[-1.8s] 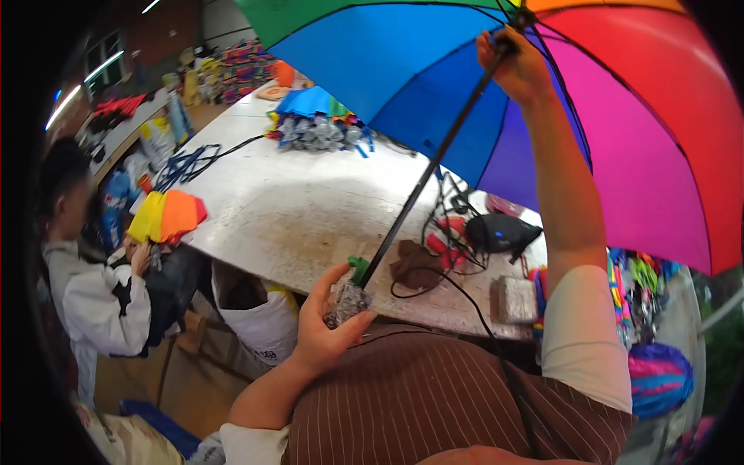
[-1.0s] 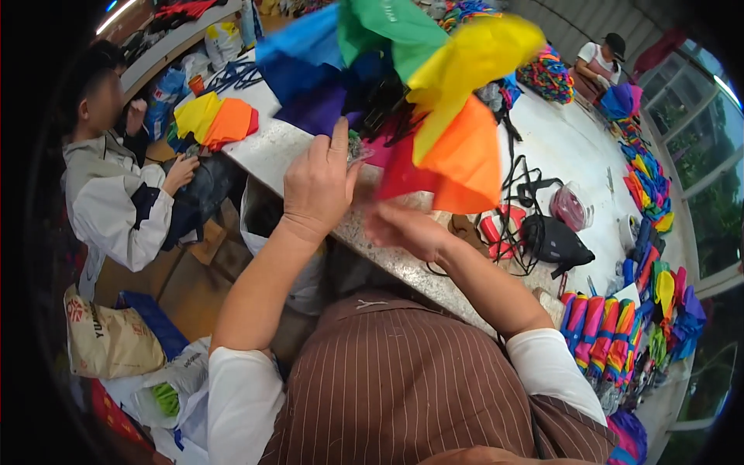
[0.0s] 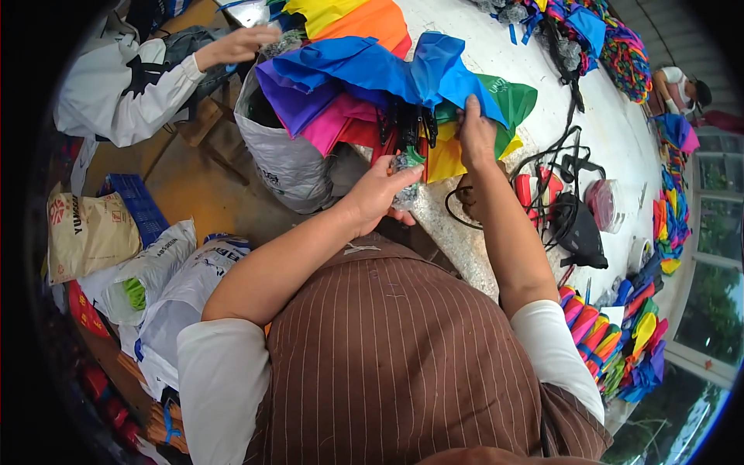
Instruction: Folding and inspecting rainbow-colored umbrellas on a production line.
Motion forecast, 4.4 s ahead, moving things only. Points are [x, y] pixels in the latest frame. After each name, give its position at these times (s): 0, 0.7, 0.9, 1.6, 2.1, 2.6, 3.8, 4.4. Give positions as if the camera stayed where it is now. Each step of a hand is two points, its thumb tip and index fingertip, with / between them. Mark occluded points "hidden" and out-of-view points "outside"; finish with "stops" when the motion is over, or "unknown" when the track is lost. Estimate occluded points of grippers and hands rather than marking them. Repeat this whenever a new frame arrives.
rainbow umbrella with bubble-wrapped handle: [393, 102] [427, 107] [428, 110] [434, 120] [444, 111] [452, 107] [437, 104] [435, 101]
red-handled thread snips: [566, 277] [566, 277] [566, 277] [566, 277] [566, 277] [566, 277] hidden [482, 200]
left hand: [418, 163]/[412, 163] [426, 152]/[427, 158] [420, 146]/[425, 154] [414, 154]/[419, 159] [403, 137]/[411, 142] [412, 126]/[423, 135] [417, 129]/[421, 138] [414, 113]/[423, 126]
right hand: [466, 96]/[458, 112] [424, 198]/[416, 185] [501, 169]/[502, 168] [458, 169]/[471, 146] [430, 189]/[431, 189] [587, 254]/[583, 250] [598, 238]/[593, 232] [486, 196]/[459, 198]

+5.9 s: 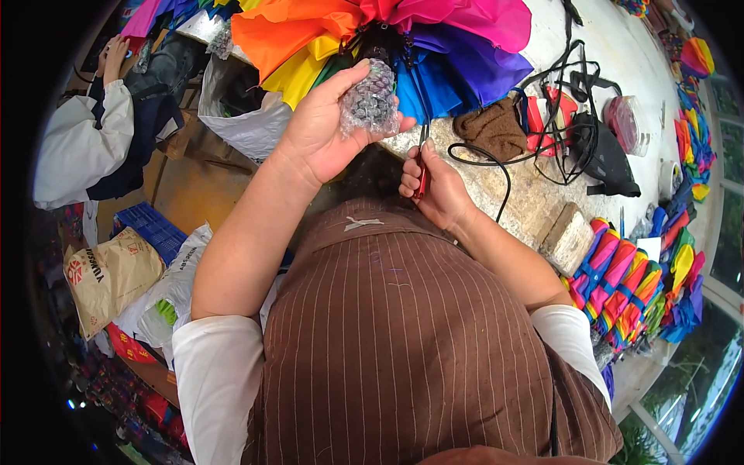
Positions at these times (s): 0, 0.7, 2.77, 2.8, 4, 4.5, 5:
red-handled thread snips: [422, 165] [434, 164] [428, 175] [428, 176] [432, 171] [442, 164] [434, 185]
left hand: [360, 63]/[384, 75] [352, 62]/[377, 72] [346, 71]/[375, 78] [345, 71]/[375, 78] [343, 71]/[373, 76] [341, 72]/[373, 78] [335, 67]/[365, 74]
right hand: [430, 141]/[413, 156] [434, 163]/[424, 174] [436, 153]/[409, 170] [438, 151]/[411, 167] [442, 153]/[419, 168] [451, 148]/[430, 161] [442, 178]/[423, 193]

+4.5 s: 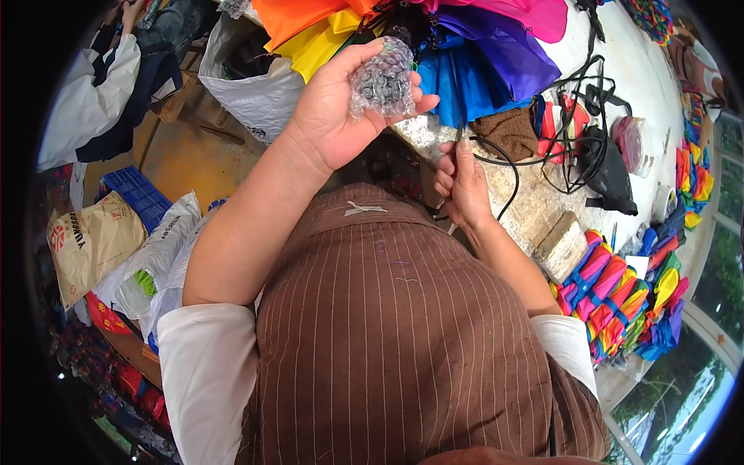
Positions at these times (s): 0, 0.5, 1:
rainbow umbrella with bubble-wrapped handle: [405, 29] [404, 26] [428, 13]
red-handled thread snips: [457, 157] [446, 177] [436, 178]
left hand: [372, 43]/[406, 55] [367, 37]/[398, 50] [346, 50]/[404, 66]
right hand: [465, 142]/[441, 151] [453, 171]/[430, 183] [446, 175]/[424, 185]

